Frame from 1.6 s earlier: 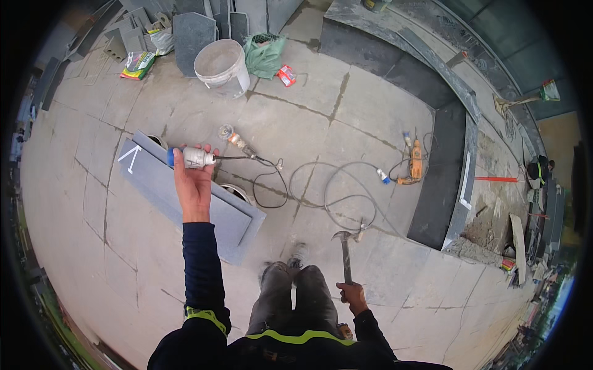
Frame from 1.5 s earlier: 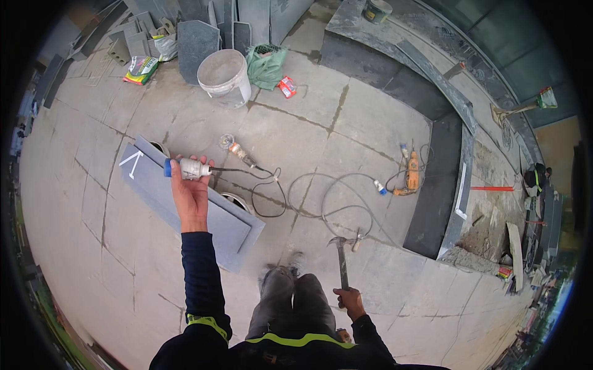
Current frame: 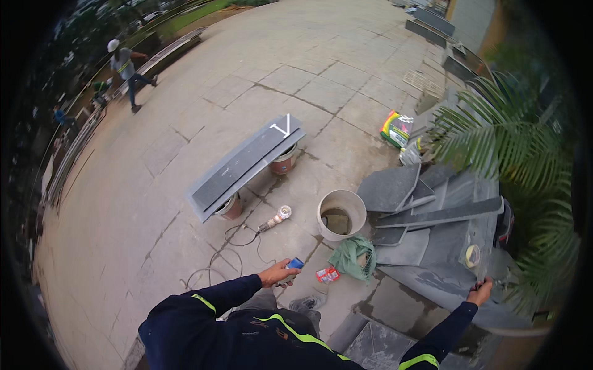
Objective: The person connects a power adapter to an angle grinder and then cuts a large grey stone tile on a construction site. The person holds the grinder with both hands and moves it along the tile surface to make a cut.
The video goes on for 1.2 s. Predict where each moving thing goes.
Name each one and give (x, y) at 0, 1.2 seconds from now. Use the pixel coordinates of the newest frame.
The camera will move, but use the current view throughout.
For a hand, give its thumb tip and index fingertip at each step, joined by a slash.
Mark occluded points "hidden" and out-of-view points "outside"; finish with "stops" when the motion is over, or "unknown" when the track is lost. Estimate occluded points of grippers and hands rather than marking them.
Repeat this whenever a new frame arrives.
claw hammer: (481, 277) (435, 297)
left hand: (298, 270)/(296, 267) (287, 254)/(294, 255)
right hand: (488, 277)/(484, 281) (283, 282)/(296, 273)

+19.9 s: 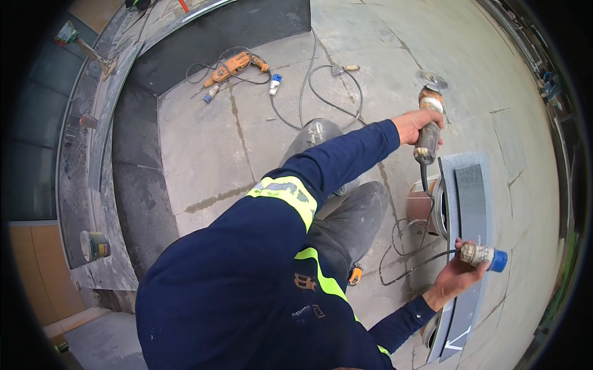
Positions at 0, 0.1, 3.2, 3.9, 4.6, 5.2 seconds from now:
orange and white angle grinder: (429, 122) (419, 110) (215, 34) outside (430, 2) outside
blue and white grinder plug with black cord: (482, 256) (481, 245) (231, 16) hidden hidden hidden
left hand: (451, 139)/(447, 136) (432, 113)/(427, 111) (224, 30)/(231, 41) outside unknown
right hand: (484, 269)/(483, 254) (487, 249)/(482, 226) (217, 40)/(237, 11) outside (488, 13)/(473, 43) unknown

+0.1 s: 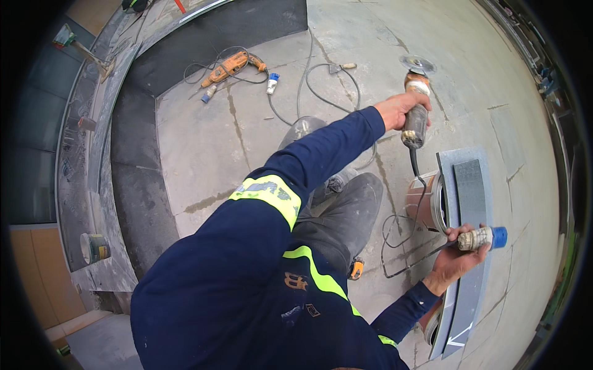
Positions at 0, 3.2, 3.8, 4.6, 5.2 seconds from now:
orange and white angle grinder: (417, 105) (213, 34) outside outside outside
blue and white grinder plug with black cord: (482, 239) (228, 16) hidden hidden hidden
left hand: (430, 108)/(425, 107) (221, 29)/(229, 41) outside unknown
right hand: (488, 243)/(482, 220) (215, 39)/(234, 10) outside (482, 5)/(467, 36) unknown

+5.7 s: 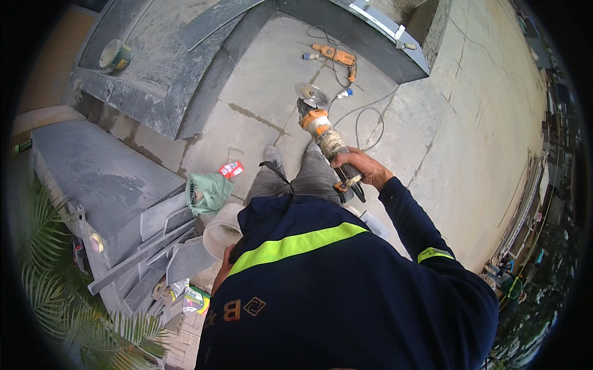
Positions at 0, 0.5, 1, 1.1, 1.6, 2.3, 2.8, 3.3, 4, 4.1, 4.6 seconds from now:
orange and white angle grinder: (327, 139) (355, 143) (358, 149) (355, 152) (346, 158) (398, 141) (413, 133) (415, 124) (428, 116) stops
blue and white grinder plug with black cord: hidden hidden hidden hidden hidden hidden hidden (420, 179) (424, 172) (417, 179) (409, 157)
blue and white extension cord socket: (345, 93) (345, 93) (345, 93) (345, 93) (345, 104) (384, 151) (416, 152) (418, 146) (417, 139) (415, 131) (420, 132)
left hand: (247, 260)/(247, 242) (236, 170)/(238, 159) (329, 100)/(328, 102) (331, 98)/(329, 100) (340, 110)/(338, 102) (379, 137)/(383, 137) (414, 131)/(413, 136) (423, 131)/(422, 135) (439, 113)/(437, 123) (441, 108)/(437, 119) (444, 109)/(440, 121)
right hand: (335, 163)/(331, 159) (353, 162)/(349, 161) (349, 156)/(349, 157) (346, 156)/(346, 159) (341, 154)/(337, 159) (390, 140)/(384, 144) (396, 130)/(392, 142) (412, 159)/(415, 168) (418, 162)/(423, 172) (411, 171)/(415, 178) (412, 163)/(405, 157)

